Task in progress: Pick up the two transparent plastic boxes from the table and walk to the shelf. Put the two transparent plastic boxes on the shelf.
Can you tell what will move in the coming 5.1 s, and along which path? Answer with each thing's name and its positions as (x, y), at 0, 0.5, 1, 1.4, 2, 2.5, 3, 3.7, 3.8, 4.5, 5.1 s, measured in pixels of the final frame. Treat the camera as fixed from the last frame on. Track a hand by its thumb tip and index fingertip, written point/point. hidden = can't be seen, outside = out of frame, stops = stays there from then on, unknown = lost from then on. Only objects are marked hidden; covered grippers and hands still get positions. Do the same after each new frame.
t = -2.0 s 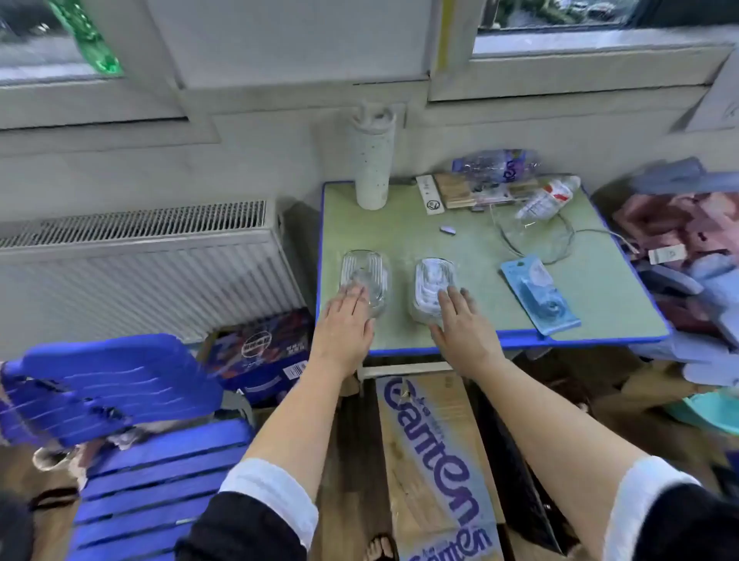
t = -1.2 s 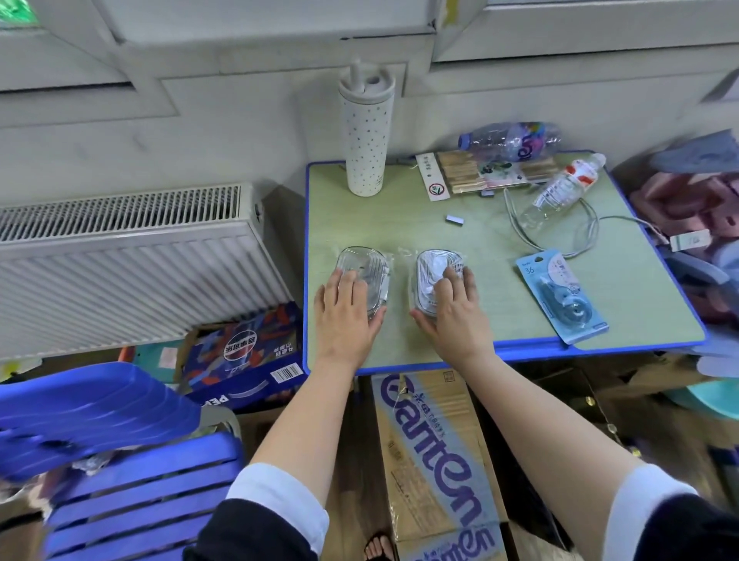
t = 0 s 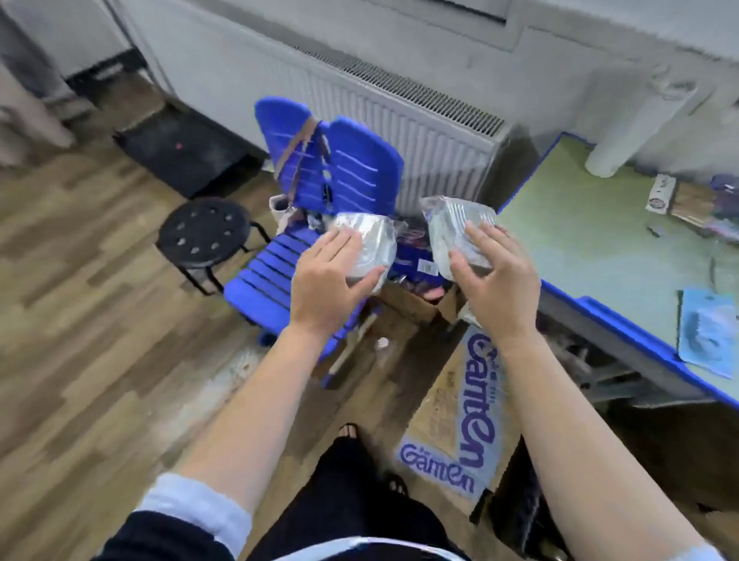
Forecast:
clear-lidded plastic soap box in wrap: (365, 245) outside outside outside outside outside outside outside outside outside outside
clear-lidded plastic soap box in wrap: (460, 235) (54, 231) outside outside outside outside outside outside outside outside outside
left hand: (376, 266)/(353, 238) outside outside outside outside outside outside outside outside outside outside
right hand: (456, 253)/(468, 230) (34, 251)/(47, 219) outside outside outside outside outside outside outside outside outside

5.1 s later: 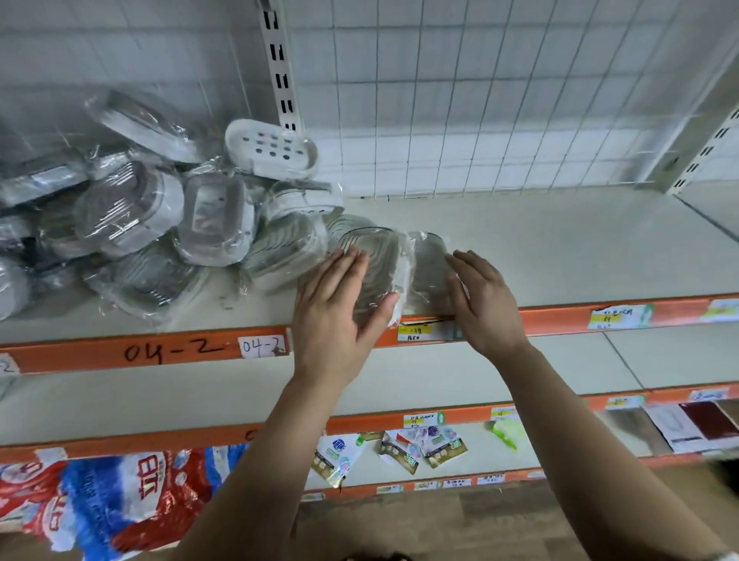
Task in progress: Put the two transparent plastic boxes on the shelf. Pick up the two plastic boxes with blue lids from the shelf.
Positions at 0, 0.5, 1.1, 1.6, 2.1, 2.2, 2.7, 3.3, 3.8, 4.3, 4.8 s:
clear-lidded plastic soap box in wrap: (375, 272) (408, 231) (406, 239) (406, 239) hidden hidden hidden hidden hidden hidden hidden
left hand: (388, 288)/(359, 254) (435, 247)/(399, 221) (377, 256)/(355, 226) outside outside outside outside outside outside outside outside
right hand: (452, 280)/(449, 262) (485, 299)/(477, 299) (467, 266)/(461, 248) (146, 305)/(137, 278) outside outside outside outside outside outside outside

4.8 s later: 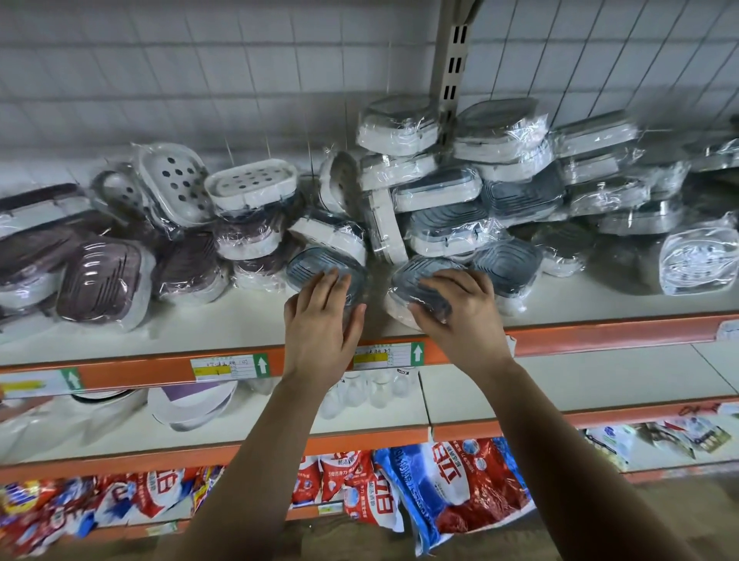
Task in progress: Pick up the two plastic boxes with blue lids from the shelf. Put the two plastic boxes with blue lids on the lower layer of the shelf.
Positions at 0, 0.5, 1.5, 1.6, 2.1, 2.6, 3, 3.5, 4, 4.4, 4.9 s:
blue-lidded plastic soap box: (327, 275) (325, 277) (320, 304) (332, 308) (460, 352) (533, 426) (471, 383) (451, 341) (460, 349) stops
blue-lidded plastic soap box: (423, 290) (437, 299) (450, 309) (455, 314) (593, 371) (607, 416) (539, 393) (525, 377) (496, 340) stops
left hand: (358, 301)/(342, 278) (376, 304)/(343, 280) (352, 326)/(329, 307) (361, 333)/(337, 308) (501, 394)/(468, 348) (566, 445)/(520, 417) (486, 393)/(461, 379) (464, 355)/(448, 332) (460, 396)/(450, 378) (460, 397)/(451, 381) (528, 420)/(513, 398)
right hand: (414, 303)/(423, 286) (405, 322)/(434, 300) (449, 339)/(455, 312) (453, 344)/(461, 314) (613, 412)/(622, 369) (625, 437)/(621, 413) (544, 407)/(547, 394) (523, 390)/(527, 378) (492, 347)/(497, 337) (495, 359)/(500, 335) (556, 409)/(553, 385)

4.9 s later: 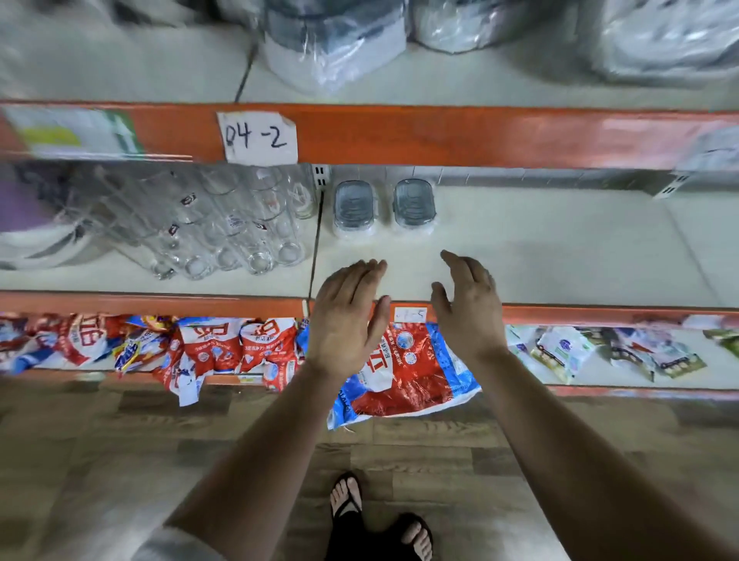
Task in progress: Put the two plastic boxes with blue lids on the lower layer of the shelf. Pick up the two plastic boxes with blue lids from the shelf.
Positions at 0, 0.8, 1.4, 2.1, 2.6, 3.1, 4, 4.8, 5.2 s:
blue-lidded plastic soap box: (333, 41) (333, 41) (330, 17) (364, 27) (374, 25) (377, 30) (436, 46) (567, 316) (490, 309)
blue-lidded plastic soap box: outside outside outside outside outside outside outside (382, 293) (365, 305)
left hand: (382, 290)/(375, 263) (248, 98)/(237, 33) outside outside outside outside outside (413, 338)/(350, 271) (382, 320)/(345, 297)
right hand: (440, 286)/(446, 256) (488, 86)/(484, 64) (276, 56)/outside (331, 37)/(355, 17) (317, 32)/(373, 23) (326, 35)/(383, 14) (409, 43)/(444, 26) (565, 348)/(565, 306) (482, 322)/(489, 302)

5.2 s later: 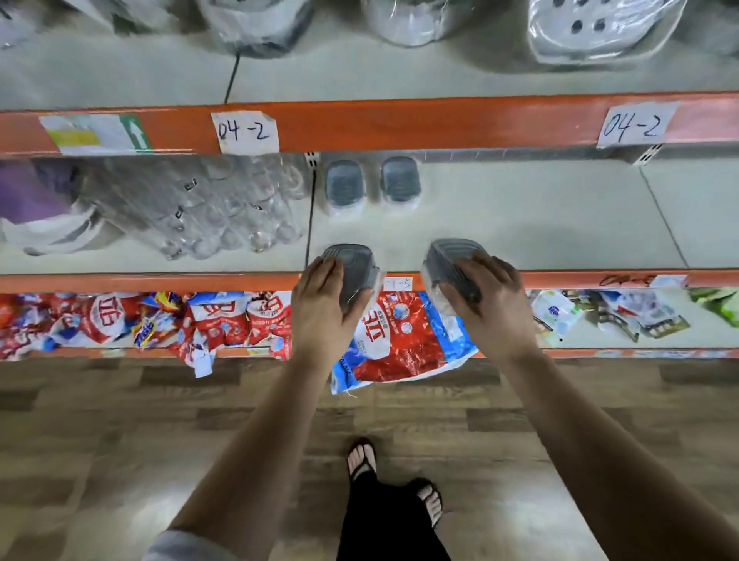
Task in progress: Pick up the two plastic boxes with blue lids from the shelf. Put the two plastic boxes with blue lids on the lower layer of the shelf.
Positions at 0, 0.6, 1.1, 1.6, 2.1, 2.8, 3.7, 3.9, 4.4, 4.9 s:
blue-lidded plastic soap box: (455, 272) (418, 247) (398, 222) stops
blue-lidded plastic soap box: (350, 273) (345, 229) stops
left hand: (364, 285)/(333, 267) (366, 240)/(340, 226) (346, 257)/(332, 236) (355, 264)/(342, 252) (325, 247)/(314, 228) (152, 21)/(160, 21) (136, 10)/(150, 8) (132, 7)/(149, 6) (128, 7)/(145, 5) (126, 5)/(143, 9)
right hand: (446, 282)/(456, 267) (406, 255)/(421, 246) (381, 238)/(396, 225) (401, 252)/(408, 234) (428, 235)/(424, 220) (301, 33)/(312, 14) outside outside outside outside

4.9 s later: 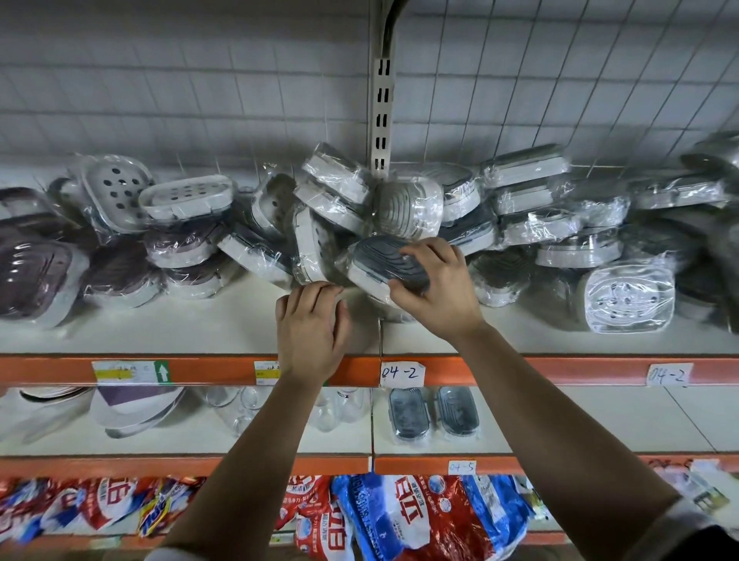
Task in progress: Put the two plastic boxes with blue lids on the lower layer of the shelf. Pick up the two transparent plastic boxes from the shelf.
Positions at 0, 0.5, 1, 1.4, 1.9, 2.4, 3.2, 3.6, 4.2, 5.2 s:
blue-lidded plastic soap box: (387, 268) (426, 292) (507, 317) (505, 333) (500, 328) (499, 331) (666, 514) (539, 485) (419, 407) (456, 410)
clear-lidded plastic soap box in wrap: (410, 208) (410, 208) (410, 208) (413, 236) (404, 238) (392, 264) (505, 475) (443, 487) (376, 458) (530, 441)
left hand: (339, 299)/(336, 292) (353, 300)/(350, 285) (417, 277)/(389, 256) (414, 237)/(380, 231) (392, 246)/(387, 223) (411, 273)/(394, 254) (512, 488)/(470, 438) (458, 497)/(423, 460) (391, 472)/(366, 445) (538, 456)/(509, 431)
right hand: (392, 282)/(400, 258) (430, 309)/(436, 282) (502, 335)/(510, 307) (494, 347)/(506, 322) (492, 344)/(505, 318) (495, 343)/(502, 315) (635, 515)/(624, 467) (523, 487)/(525, 464) (409, 412)/(417, 400) (556, 448)/(552, 431)

